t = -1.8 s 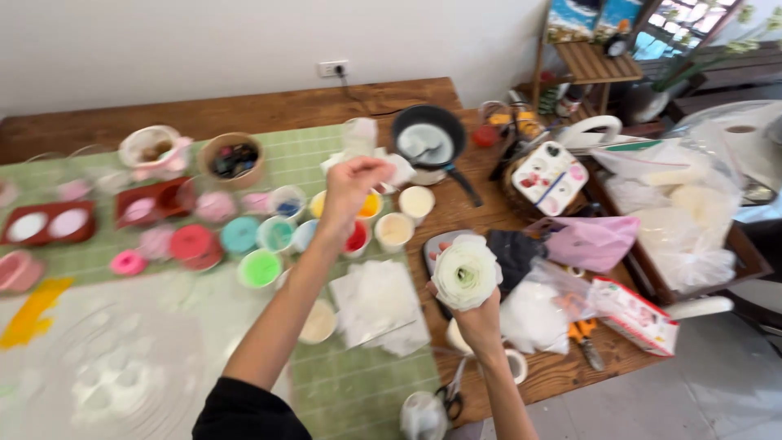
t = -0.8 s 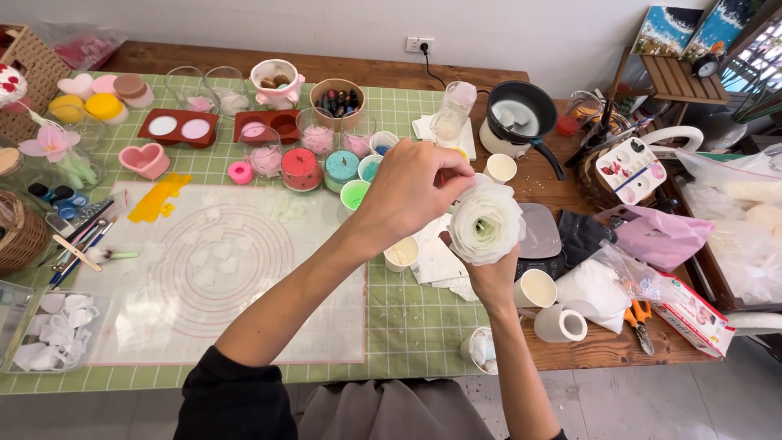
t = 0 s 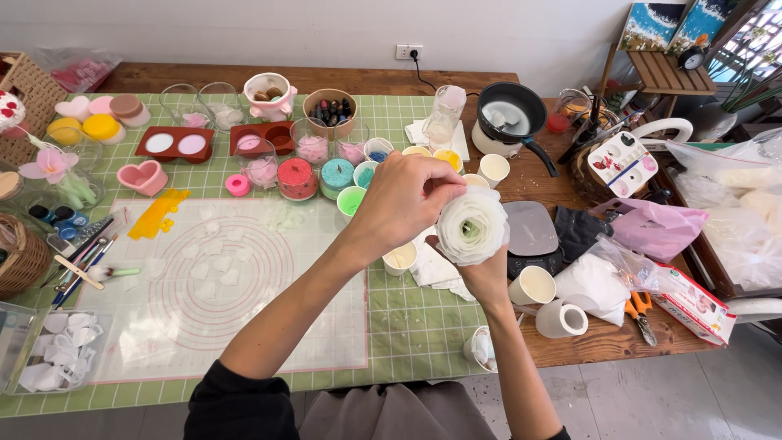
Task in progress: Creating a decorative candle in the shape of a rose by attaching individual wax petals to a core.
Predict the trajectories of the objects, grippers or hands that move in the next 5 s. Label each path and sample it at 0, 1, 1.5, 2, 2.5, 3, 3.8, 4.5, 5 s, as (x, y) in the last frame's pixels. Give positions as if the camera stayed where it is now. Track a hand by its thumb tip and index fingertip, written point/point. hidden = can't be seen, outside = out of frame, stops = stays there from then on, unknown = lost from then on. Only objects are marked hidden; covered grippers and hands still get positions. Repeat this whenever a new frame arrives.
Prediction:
white wax rose: (472, 227) (465, 225) (467, 224) (458, 226) (452, 222) (453, 222) (454, 222) (448, 222) (443, 236)
left hand: (462, 189)/(460, 184) (447, 189)/(448, 183) (442, 185)/(444, 179) (438, 190)/(439, 184) (429, 183)/(430, 180) (431, 183)/(432, 180) (417, 169)/(431, 168) (403, 187)/(415, 174) (433, 176)/(450, 163)
right hand: (432, 242)/(447, 215) (428, 245)/(443, 214) (432, 242)/(443, 215) (426, 245)/(439, 211) (420, 246)/(432, 212) (422, 243)/(433, 208) (423, 242)/(432, 210) (419, 241)/(422, 209) (420, 259)/(426, 225)

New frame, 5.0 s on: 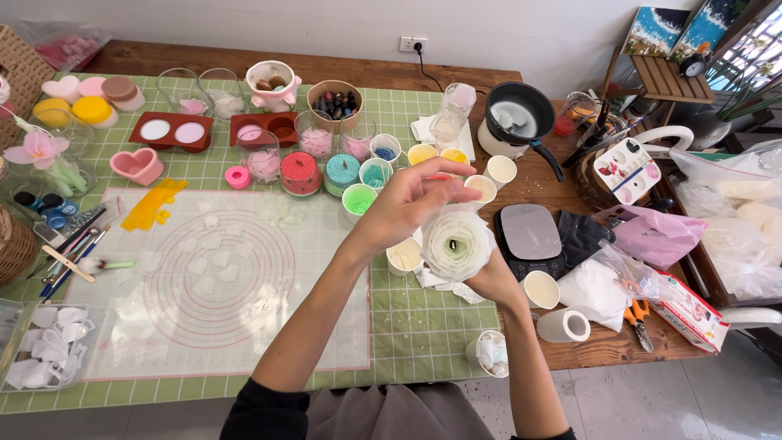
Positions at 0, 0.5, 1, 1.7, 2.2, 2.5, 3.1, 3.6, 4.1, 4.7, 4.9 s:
white wax rose: (457, 243) (459, 243) (479, 227) (469, 230) (469, 232) (473, 230) (481, 217) (442, 209) (407, 219) (423, 231) (449, 227)
left hand: (458, 185)/(474, 171) (467, 186)/(483, 178) (438, 203)/(447, 186) (447, 199)/(450, 179) (448, 197)/(450, 178) (444, 186)/(449, 173) (434, 229)/(443, 194) (371, 233)/(370, 217) (210, 275)/(209, 272) (232, 280)/(220, 276) (240, 268)/(227, 262)
right hand: (433, 266)/(440, 230) (435, 264)/(439, 235) (443, 245)/(456, 214) (446, 248)/(458, 215) (447, 249)/(458, 214) (444, 249)/(455, 213) (445, 233)/(460, 205) (421, 228)/(436, 201) (380, 238)/(385, 211) (401, 244)/(406, 229) (424, 240)/(434, 222)

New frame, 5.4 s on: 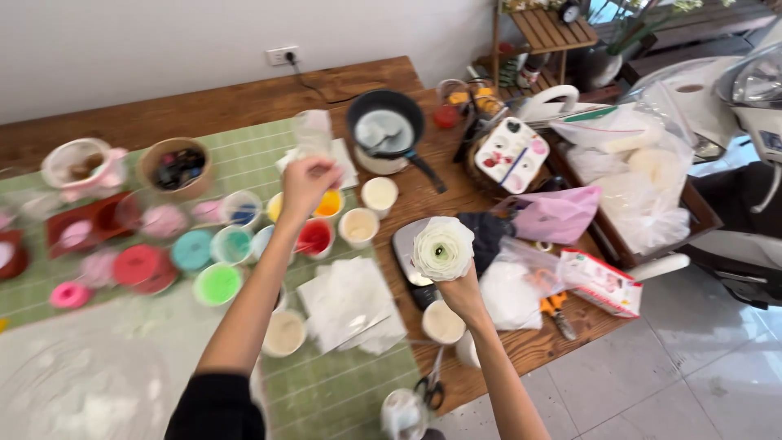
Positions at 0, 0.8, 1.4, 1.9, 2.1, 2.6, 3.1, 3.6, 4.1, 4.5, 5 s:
white wax rose: (442, 249) (509, 219) (512, 209) (510, 210) (510, 211) (510, 209) (492, 207) (490, 212) (456, 232) (415, 268) (396, 279)
thin white wax petal: (330, 169) hidden hidden hidden hidden (377, 124) (379, 131) (384, 126) (425, 185) (392, 241) (372, 257)
left hand: (339, 169)/(338, 168) (389, 134)/(390, 131) (388, 129)/(388, 130) (387, 135)/(388, 137) (385, 135)/(387, 136) (392, 150)/(393, 151) (379, 137)/(379, 140) (381, 125)/(380, 126) (415, 182)/(415, 177) (382, 243)/(381, 240) (364, 262)/(363, 252)
right hand: (421, 261)/(423, 242) (484, 230)/(489, 212) (486, 224)/(492, 204) (485, 225)/(488, 208) (485, 226)/(490, 207) (485, 226)/(489, 207) (468, 222)/(472, 202) (462, 229)/(469, 204) (423, 258)/(431, 223) (384, 296)/(392, 268) (360, 309)/(368, 277)

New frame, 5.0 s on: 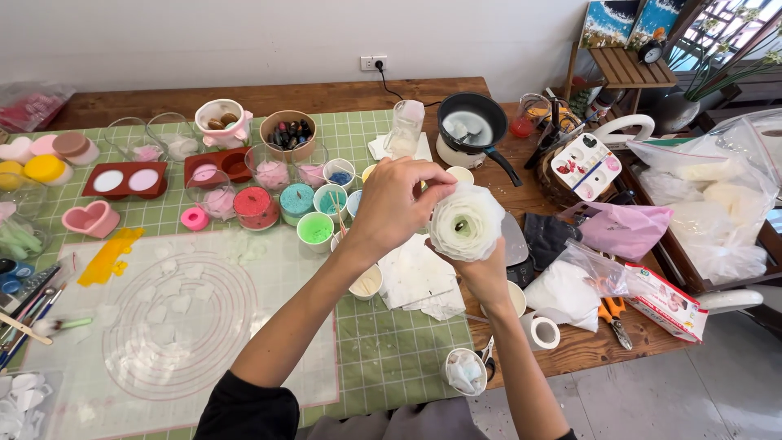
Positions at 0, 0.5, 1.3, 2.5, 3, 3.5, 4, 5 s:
white wax rose: (466, 224) (460, 224) (457, 228) (457, 223) (458, 223) (459, 222) (459, 224) (434, 221)
left hand: (452, 190)/(450, 185) (444, 192)/(446, 187) (440, 191)/(442, 188) (434, 193)/(436, 188) (435, 193)/(436, 188) (435, 193)/(436, 190) (434, 194)/(436, 190) (379, 197)/(403, 193)
right hand: (431, 245)/(441, 220) (428, 246)/(437, 221) (430, 249)/(438, 219) (429, 247)/(438, 219) (430, 245)/(439, 216) (435, 243)/(440, 218) (432, 246)/(440, 221) (406, 246)/(413, 216)

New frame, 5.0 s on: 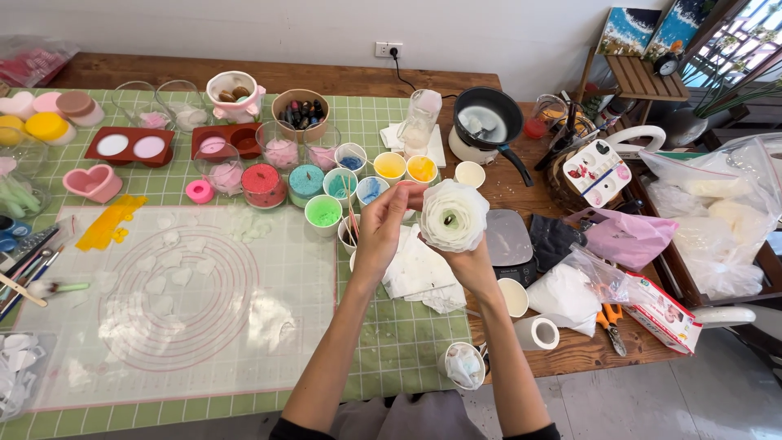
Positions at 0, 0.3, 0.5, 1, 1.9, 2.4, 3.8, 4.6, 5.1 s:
white wax rose: (453, 216) (446, 219) (443, 218) (445, 222) (447, 224) (455, 221) (435, 227) (383, 226) (386, 233)
left hand: (403, 188)/(426, 187) (393, 190)/(419, 189) (390, 196)/(420, 197) (399, 194)/(419, 190) (424, 197)/(427, 193) (404, 191)/(418, 185) (410, 235)/(406, 216) (186, 277)/(185, 272) (219, 268)/(209, 256)
right hand: (424, 239)/(433, 210) (416, 241)/(425, 215) (414, 240)/(425, 211) (416, 242)/(426, 210) (421, 244)/(432, 211) (427, 240)/(436, 214) (404, 245)/(418, 218) (357, 254)/(359, 227) (359, 264)/(364, 233)

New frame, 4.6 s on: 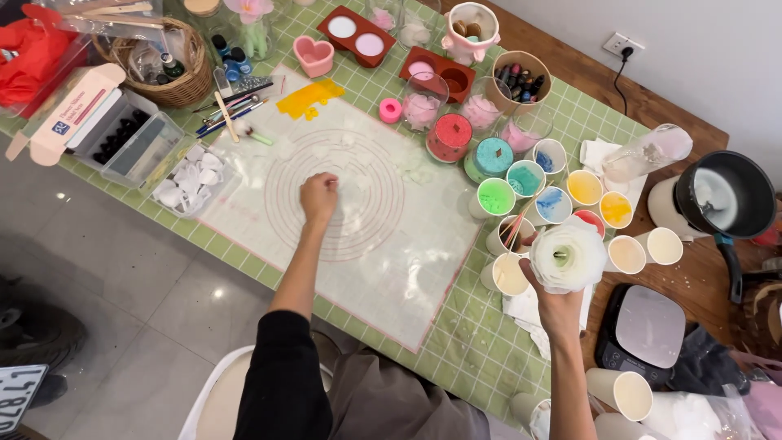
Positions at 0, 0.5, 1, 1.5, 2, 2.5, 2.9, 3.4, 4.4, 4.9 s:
white wax rose: (567, 255) (563, 263) (607, 296) (715, 345) (742, 351) (738, 347) (749, 338) (776, 353) (748, 354) (738, 352)
thin white wax petal: hidden hidden (577, 233) (705, 272) (690, 190) (682, 190) (676, 190) (767, 233) outside outside
left hand: (332, 182)/(334, 178) (356, 188)/(355, 175) (588, 231)/(588, 237) (715, 266)/(711, 267) (685, 192)/(689, 190) (645, 191)/(650, 189) (669, 188)/(671, 187) (762, 224)/(756, 223) outside outside
right hand: (521, 265)/(538, 240) (516, 276)/(537, 248) (555, 291)/(589, 268) (655, 330)/(701, 298) (695, 335)/(713, 332) (698, 334)/(721, 326) (707, 328)/(728, 316) (721, 336)/(755, 322) (675, 331)/(739, 323) (668, 331)/(716, 321)

